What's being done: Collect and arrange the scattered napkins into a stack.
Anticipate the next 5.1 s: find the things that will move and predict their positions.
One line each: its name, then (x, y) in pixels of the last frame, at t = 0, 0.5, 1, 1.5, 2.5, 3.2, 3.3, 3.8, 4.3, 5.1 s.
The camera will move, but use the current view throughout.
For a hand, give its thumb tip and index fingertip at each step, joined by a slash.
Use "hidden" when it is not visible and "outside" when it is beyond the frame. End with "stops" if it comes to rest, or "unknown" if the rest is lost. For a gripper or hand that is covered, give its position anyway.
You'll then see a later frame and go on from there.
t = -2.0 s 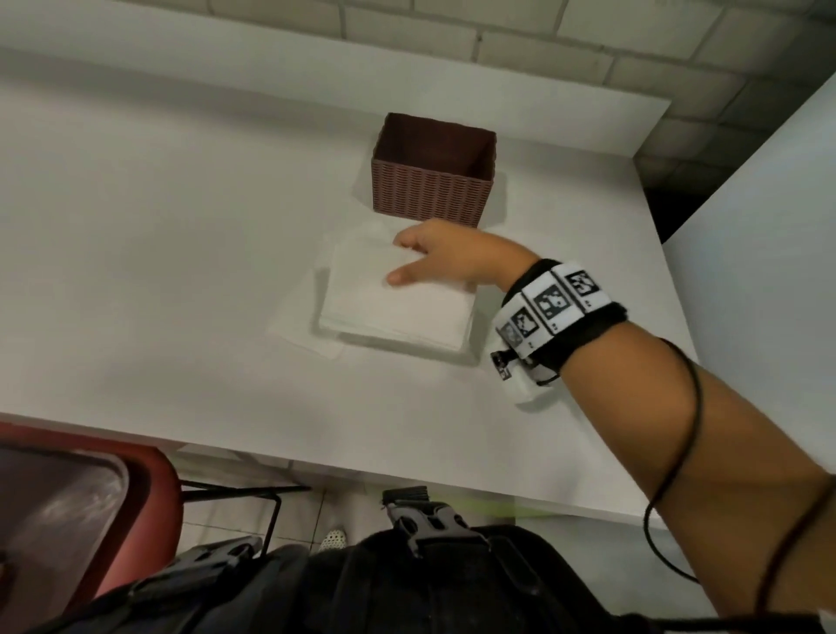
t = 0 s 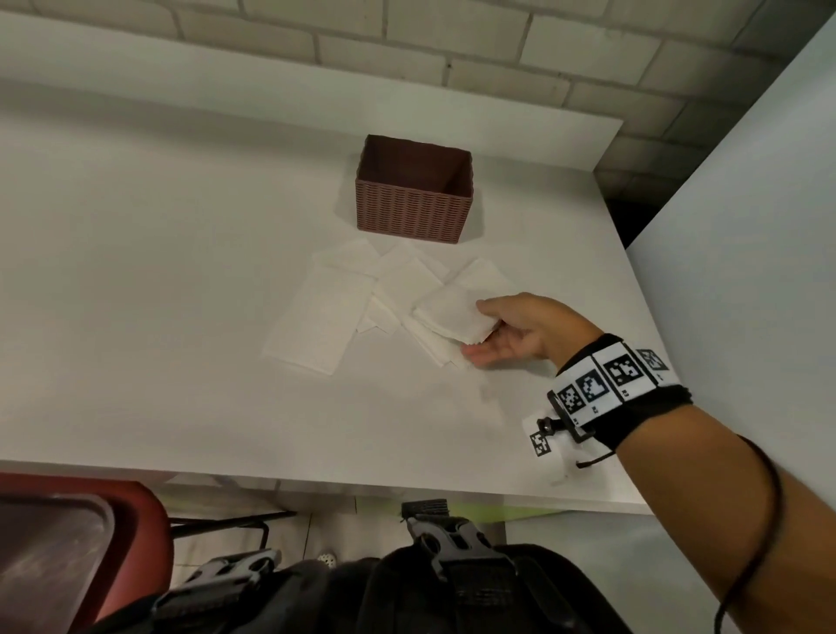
stack of white napkins: hidden hidden hidden (382, 322) (333, 262) (316, 279) (325, 282) (334, 275) (304, 280) (256, 286)
bunch of loose white napkins: (408, 285) (408, 285) (408, 285) (408, 285) (408, 285) (408, 285) (408, 285) (408, 285) (427, 300) (456, 281)

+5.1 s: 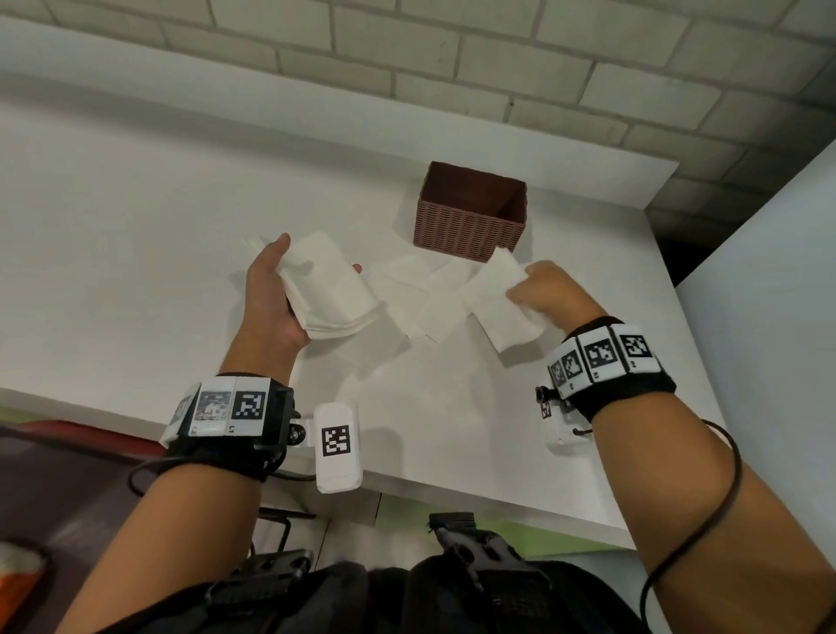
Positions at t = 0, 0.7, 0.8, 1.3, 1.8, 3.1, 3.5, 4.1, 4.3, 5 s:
stack of white napkins: (325, 285) (292, 284) (288, 283) (293, 285) (305, 294) (323, 296) (329, 302) (337, 304) (340, 307) (344, 319)
bunch of loose white napkins: (500, 302) (360, 334) (358, 331) (372, 330) (364, 324) (430, 295) (427, 305) (433, 250) (410, 276) (412, 271)
left hand: (299, 234)/(324, 240) (259, 236)/(285, 237) (255, 236)/(282, 236) (263, 235)/(291, 235) (279, 245)/(307, 247) (300, 251)/(323, 253) (309, 254)/(328, 258) (321, 265)/(341, 264) (323, 277)/(339, 276) (328, 308)/(315, 291)
right hand: (510, 292)/(515, 287) (372, 317)/(376, 325) (372, 311)/(376, 320) (395, 293)/(439, 292) (385, 292)/(394, 300) (448, 290)/(453, 292) (442, 288)/(470, 301) (445, 231)/(453, 223) (414, 261)/(424, 260) (415, 269)/(428, 264)

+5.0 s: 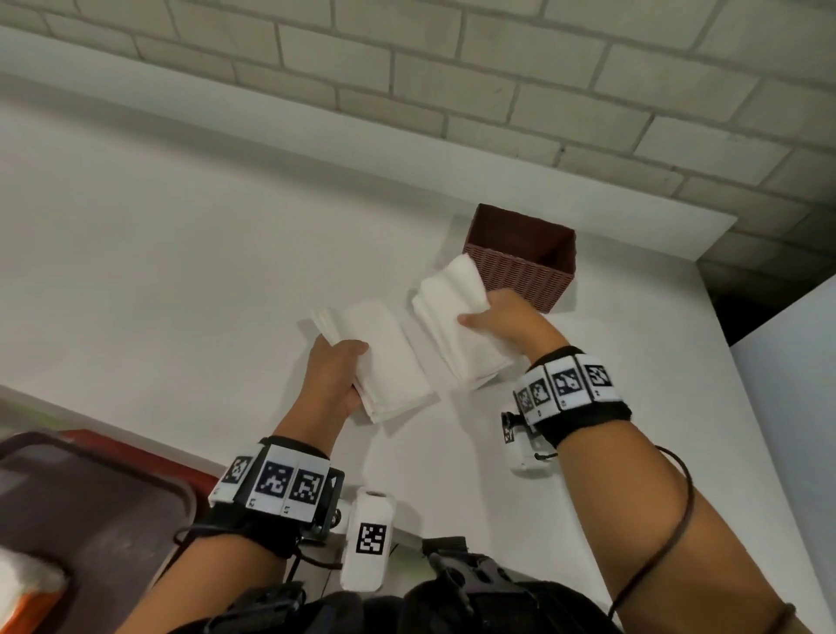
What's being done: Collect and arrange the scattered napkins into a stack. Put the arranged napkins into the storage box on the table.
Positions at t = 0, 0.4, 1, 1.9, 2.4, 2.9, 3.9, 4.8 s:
stack of white napkins: (383, 359) (438, 331) (447, 330) (447, 340) (432, 330) (447, 326) (465, 328) (420, 336)
left hand: (368, 348)/(356, 328) (410, 306)/(424, 296) (414, 306)/(434, 300) (405, 287)/(450, 289) (427, 312)/(441, 299) (397, 300)/(442, 301) (429, 322)/(446, 311) (410, 318)/(423, 305)
right hand: (458, 314)/(470, 308) (453, 298)/(447, 295) (476, 297)/(499, 314) (458, 311)/(474, 313) (426, 315)/(460, 288) (456, 290)/(470, 290) (491, 262)/(494, 255) (461, 310)/(506, 305)

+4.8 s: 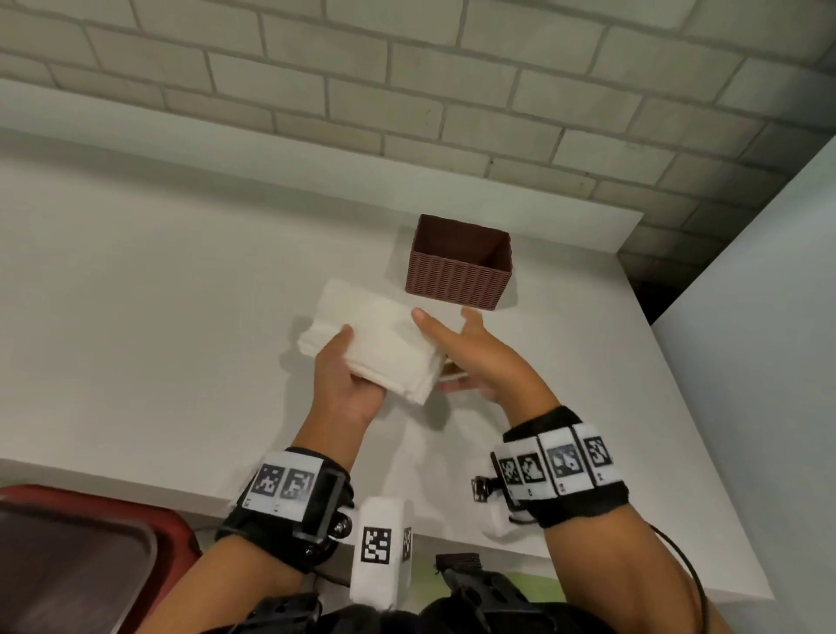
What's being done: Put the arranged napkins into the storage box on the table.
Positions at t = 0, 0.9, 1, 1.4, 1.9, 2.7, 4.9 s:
stack of white napkins: (376, 340) (440, 375) (441, 381) (439, 379) (435, 333) (435, 378) hidden
left hand: (365, 324)/(376, 311) (422, 397)/(389, 334) (421, 403)/(395, 340) (425, 406)/(410, 369) (378, 306)/(409, 298) (423, 397)/(417, 356) unknown
right hand: (411, 311)/(453, 304) (463, 399)/(463, 371) (470, 413)/(467, 376) (460, 407)/(460, 372) (464, 346)/(461, 321) (454, 391)/(455, 367) unknown

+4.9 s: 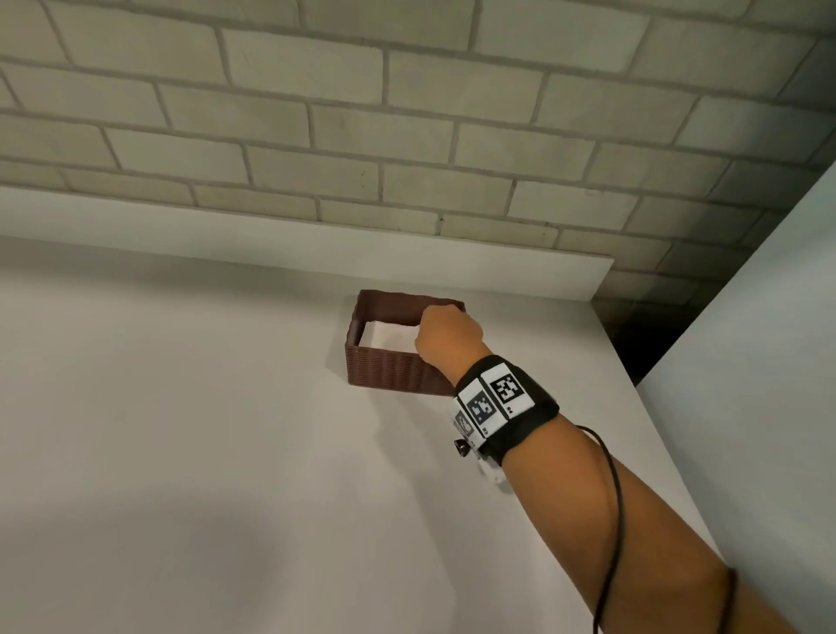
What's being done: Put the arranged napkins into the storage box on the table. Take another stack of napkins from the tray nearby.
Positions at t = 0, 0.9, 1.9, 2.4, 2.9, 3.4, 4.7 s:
second stack of white napkins: hidden outside hidden hidden hidden outside (340, 593)

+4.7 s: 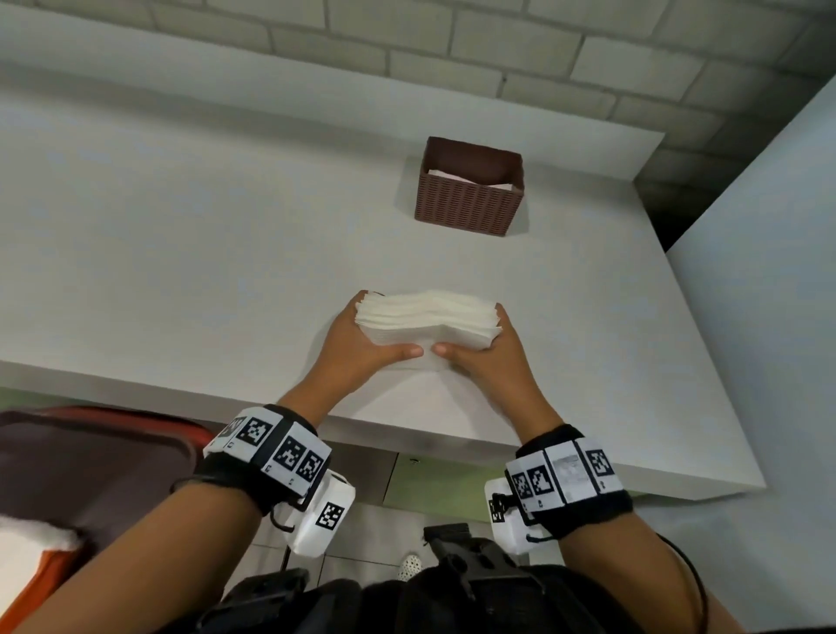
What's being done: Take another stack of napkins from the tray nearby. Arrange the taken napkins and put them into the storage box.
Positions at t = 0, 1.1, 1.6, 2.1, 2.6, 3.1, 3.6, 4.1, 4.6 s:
second stack of white napkins: (427, 322) (495, 145) (467, 169) (468, 172) stops
third stack of white napkins: (21, 556) (21, 556) (21, 556) (21, 556) (21, 556) (21, 556) outside outside outside
left hand: (424, 350)/(393, 308) (460, 128)/(463, 132) (428, 150)/(438, 132) unknown
right hand: (428, 351)/(457, 308) (529, 153)/(545, 116) (505, 156)/(502, 150) unknown

